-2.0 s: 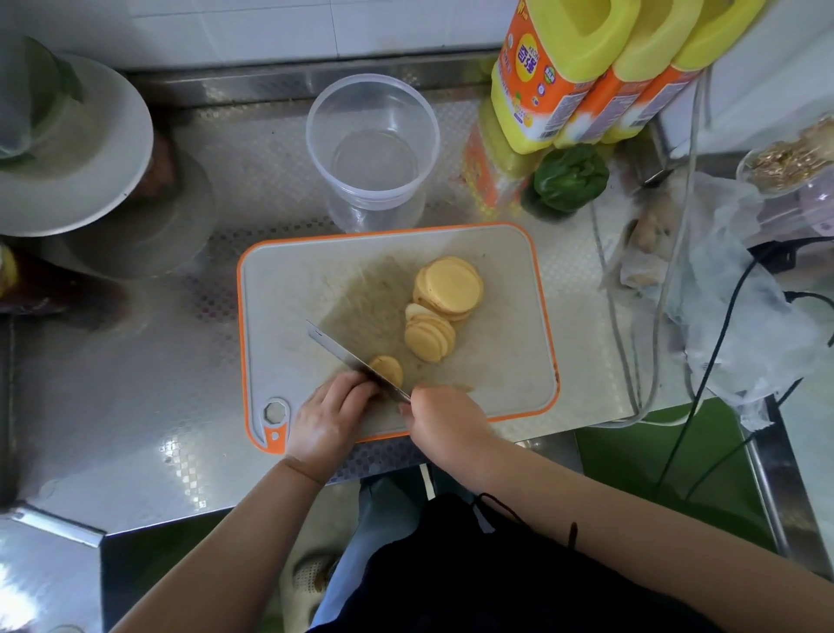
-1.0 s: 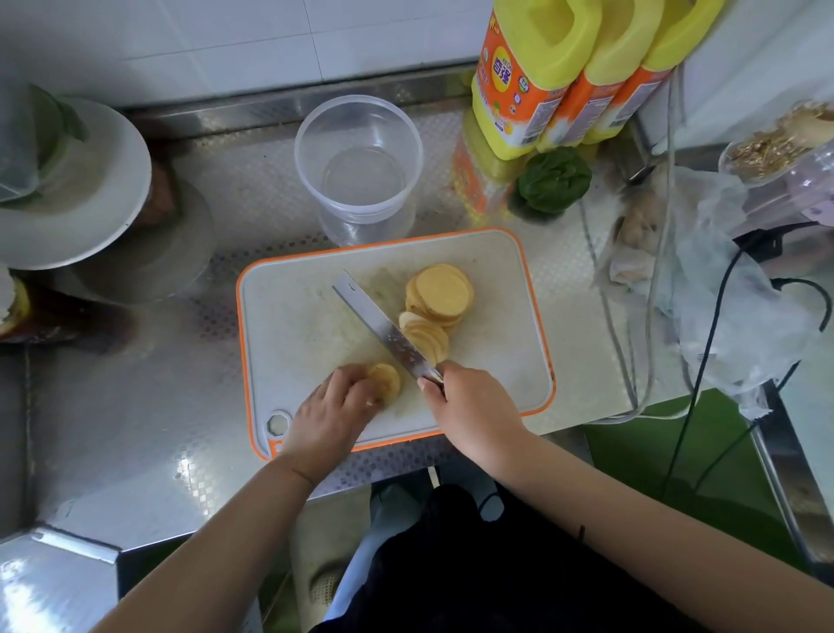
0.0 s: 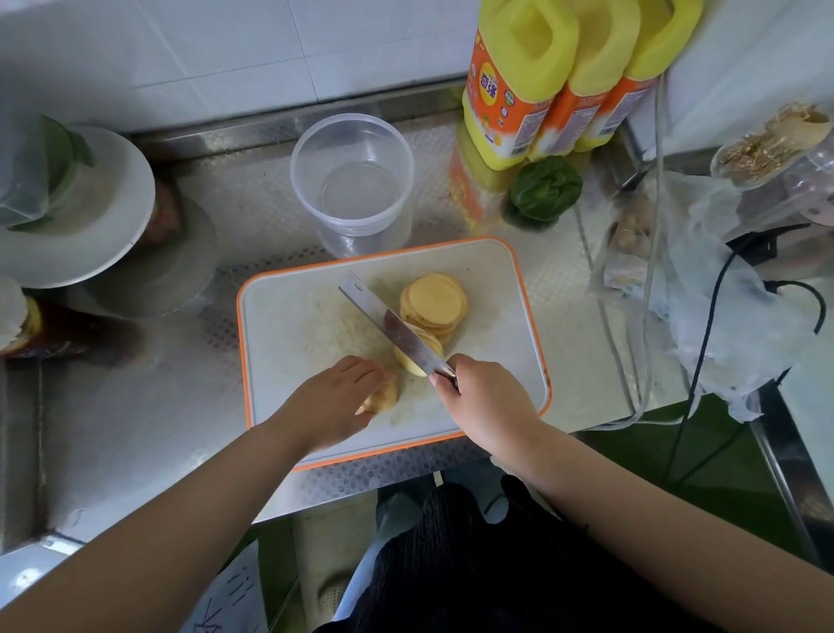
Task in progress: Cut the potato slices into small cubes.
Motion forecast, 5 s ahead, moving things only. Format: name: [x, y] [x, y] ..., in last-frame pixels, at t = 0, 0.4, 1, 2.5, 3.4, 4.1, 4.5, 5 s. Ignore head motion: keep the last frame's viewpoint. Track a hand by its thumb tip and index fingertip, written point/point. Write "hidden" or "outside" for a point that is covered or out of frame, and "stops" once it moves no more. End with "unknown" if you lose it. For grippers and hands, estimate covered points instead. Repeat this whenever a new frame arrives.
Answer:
steel cleaver with black handle: [399, 333] [393, 337] [385, 376] [374, 379] [369, 363] [371, 377] [367, 356] [401, 347]
left hand: [370, 417]/[388, 375] [395, 405]/[373, 369] [392, 389]/[387, 392] [380, 392]/[378, 391] [377, 395]/[373, 392] [376, 392]/[375, 387] [389, 401]/[380, 392] [398, 403]/[386, 392]
right hand: [435, 370]/[460, 388] [428, 369]/[447, 382] [449, 442]/[453, 422] [434, 470]/[436, 434] [406, 387]/[425, 392] [427, 403]/[423, 398] [398, 384]/[420, 389] [433, 382]/[455, 392]

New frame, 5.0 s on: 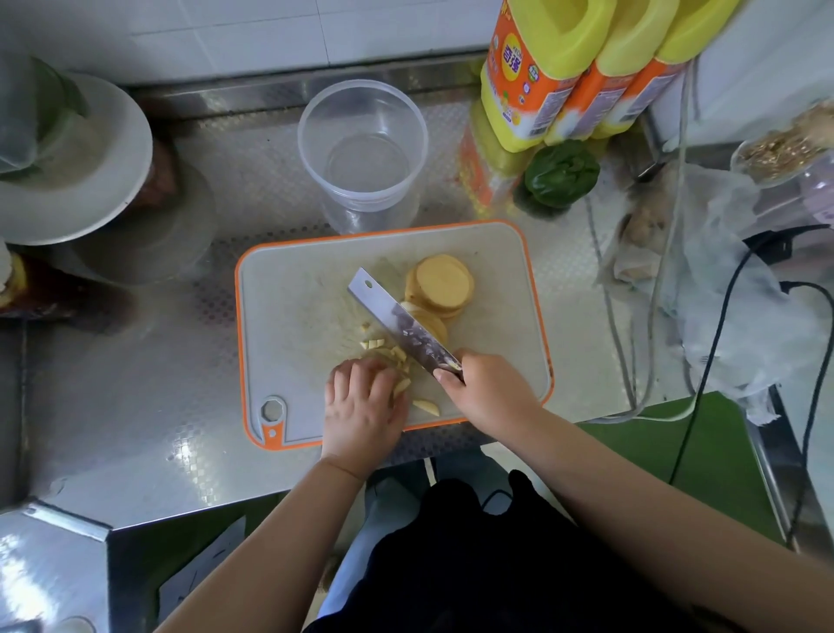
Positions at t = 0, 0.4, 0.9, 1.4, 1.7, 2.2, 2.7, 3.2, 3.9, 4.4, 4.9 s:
steel cleaver with black handle: [407, 328] [419, 320] [410, 336] [402, 354] [392, 366] [388, 364] [389, 357] [381, 361] [379, 360] [379, 364] [372, 358]
left hand: [399, 385]/[388, 373] [426, 403]/[415, 400] [405, 384]/[396, 375] [401, 387]/[396, 383] [399, 387]/[388, 383] [401, 386]/[390, 379] [397, 385]/[387, 381] [384, 381]/[380, 378] [377, 383]/[379, 373] [382, 382]/[375, 378] [379, 377]/[374, 378]
right hand: [438, 365]/[459, 377] [449, 363]/[470, 377] [445, 372]/[465, 382] [441, 384]/[459, 393] [433, 388]/[451, 392] [445, 388]/[443, 385] [427, 378]/[447, 384] [426, 380]/[436, 383] [422, 386]/[433, 390] [418, 386]/[436, 390] [412, 378]/[423, 381]

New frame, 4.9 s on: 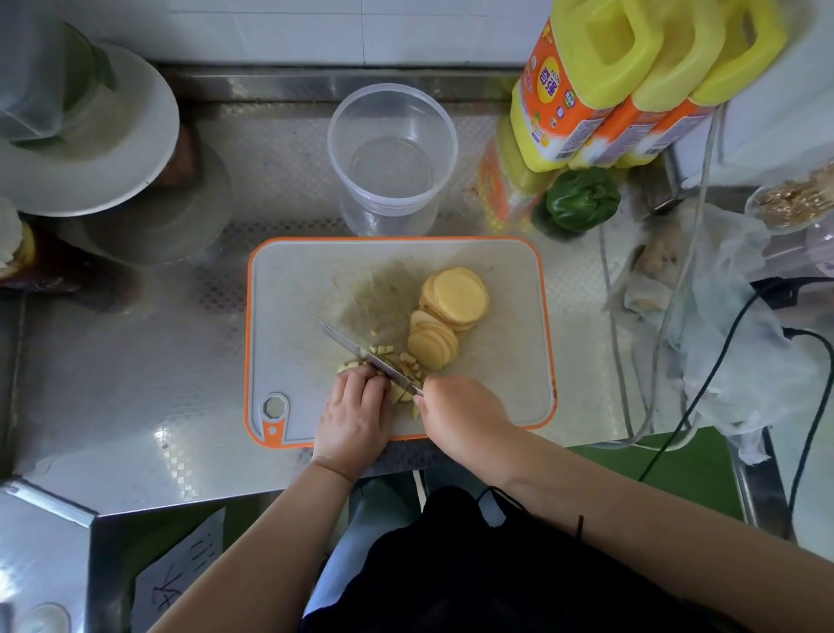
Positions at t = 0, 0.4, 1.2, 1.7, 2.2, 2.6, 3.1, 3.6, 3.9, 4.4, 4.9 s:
steel cleaver with black handle: [380, 364] [381, 369] [386, 372] [379, 370] [387, 354] [387, 363] [390, 366] [396, 365] [387, 386] [395, 388] [390, 380]
left hand: [385, 384]/[379, 384] [383, 387]/[380, 383] [380, 388]/[375, 384] [377, 385]/[376, 384] [366, 393]/[363, 388] [358, 380]/[346, 393] [343, 385]/[344, 368] [359, 373]/[365, 364] [383, 399]/[380, 397] stops
right hand: [420, 388]/[429, 391] [423, 396]/[429, 395] [424, 400]/[437, 402] [424, 401]/[430, 400] [415, 388]/[436, 397] [419, 392]/[445, 406] [425, 396]/[444, 407] [428, 397]/[447, 407] [424, 411]/[438, 413] [435, 419]/[437, 415] [422, 412]/[433, 411]

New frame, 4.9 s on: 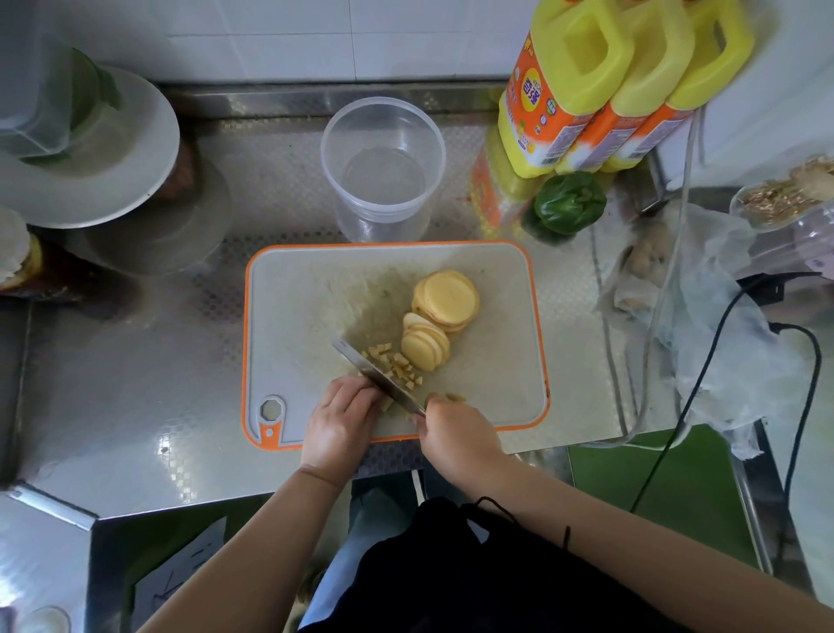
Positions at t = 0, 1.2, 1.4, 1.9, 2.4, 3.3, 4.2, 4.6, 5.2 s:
steel cleaver with black handle: [384, 381] [385, 380] [386, 371] [369, 378] [368, 360] [368, 360] [351, 370] [383, 332] [395, 332]
small bunch of yellow potato pieces: [391, 372] [390, 373] [391, 371] [386, 370] [383, 370] [381, 367] [372, 368] [378, 382] [378, 382]
left hand: [377, 393]/[374, 393] [366, 397]/[370, 396] [364, 397]/[369, 390] [359, 397]/[366, 390] [357, 397]/[362, 389] [357, 400]/[363, 393] [351, 391]/[355, 393] [363, 402]/[371, 383] [371, 388]/[373, 348]
right hand: [416, 411]/[427, 410] [413, 409]/[429, 413] [412, 404]/[430, 410] [410, 412]/[415, 406] [399, 395]/[415, 399] [389, 392]/[408, 396] [383, 402]/[397, 400] [397, 381]/[410, 409] [416, 381]/[422, 396]

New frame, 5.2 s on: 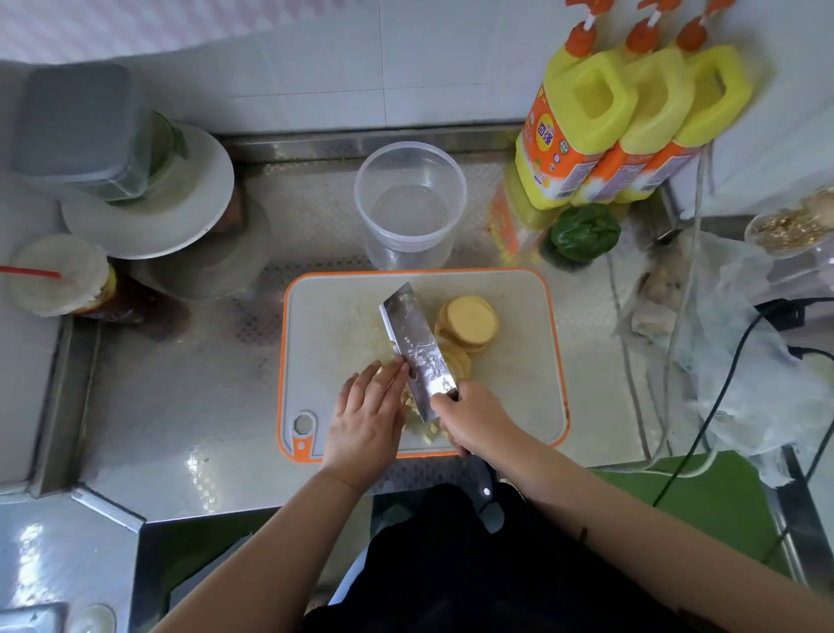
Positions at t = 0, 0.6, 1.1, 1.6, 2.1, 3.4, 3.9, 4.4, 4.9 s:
steel cleaver with black handle: [420, 352] [425, 351] [400, 421] [413, 401] [408, 414] [423, 405] [432, 421] [432, 424] [425, 422]
small bunch of yellow potato pieces: [413, 406] [413, 406] [416, 386] [422, 378] [435, 381] [431, 374] [452, 383] stops
left hand: [397, 405]/[399, 367] [394, 394]/[397, 375] [327, 354]/[330, 347] [351, 326]/[358, 318] [441, 418]/[444, 416] [394, 367]/[399, 377] [441, 359]/[432, 324] [428, 396]/[437, 370] [429, 350]/[434, 340]
right hand: [439, 399]/[445, 412] [449, 396]/[463, 404] [433, 435]/[468, 439] [449, 407]/[477, 409] [449, 423]/[466, 400] [461, 438]/[483, 411] [466, 454]/[490, 422] [465, 466]/[487, 430] [457, 436]/[471, 418]

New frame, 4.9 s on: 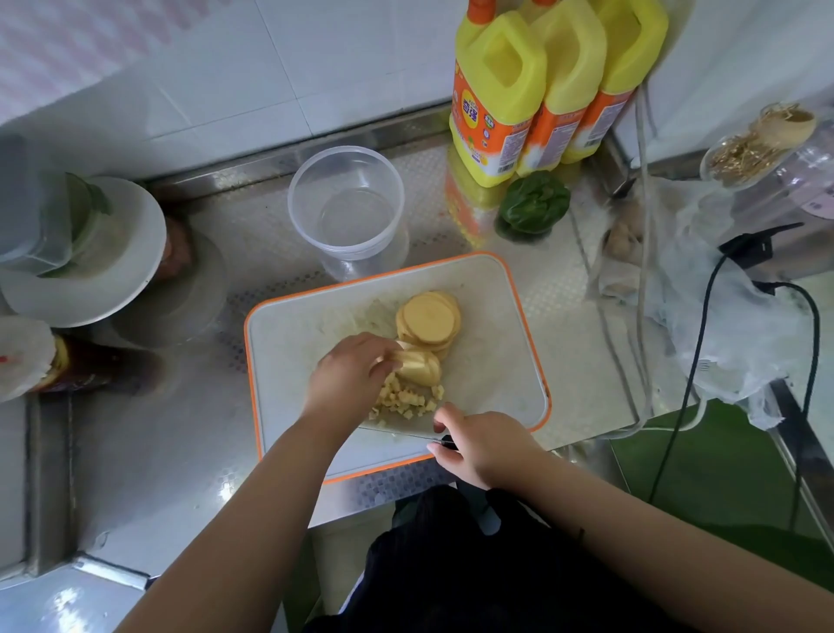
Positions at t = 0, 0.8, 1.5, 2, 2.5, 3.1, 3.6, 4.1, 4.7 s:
steel cleaver with black handle: [399, 432] [403, 429] [507, 324] [520, 276] [528, 261] [533, 268] [546, 290] [549, 295] [521, 265]
stack of small potato slices: [409, 363] [311, 358] [304, 367] stops
stack of large potato slices: [429, 321] [429, 321] [429, 321] [427, 325] [457, 314] [485, 322] [488, 328] stops
left hand: [389, 358]/[394, 347] [336, 351]/[323, 316] [414, 377]/[401, 358] [427, 307]/[396, 295] [466, 301]/[456, 299] [508, 344]/[475, 290] [525, 362]/[480, 302] [418, 359]/[384, 333] [364, 339]/[350, 318]
right hand: [432, 440]/[444, 418] [445, 426]/[464, 415] [546, 360]/[557, 369] [517, 299]/[510, 316] [531, 290]/[522, 297] [538, 294]/[522, 302] [548, 315]/[535, 330] [548, 326]/[537, 342] [525, 317]/[541, 337]

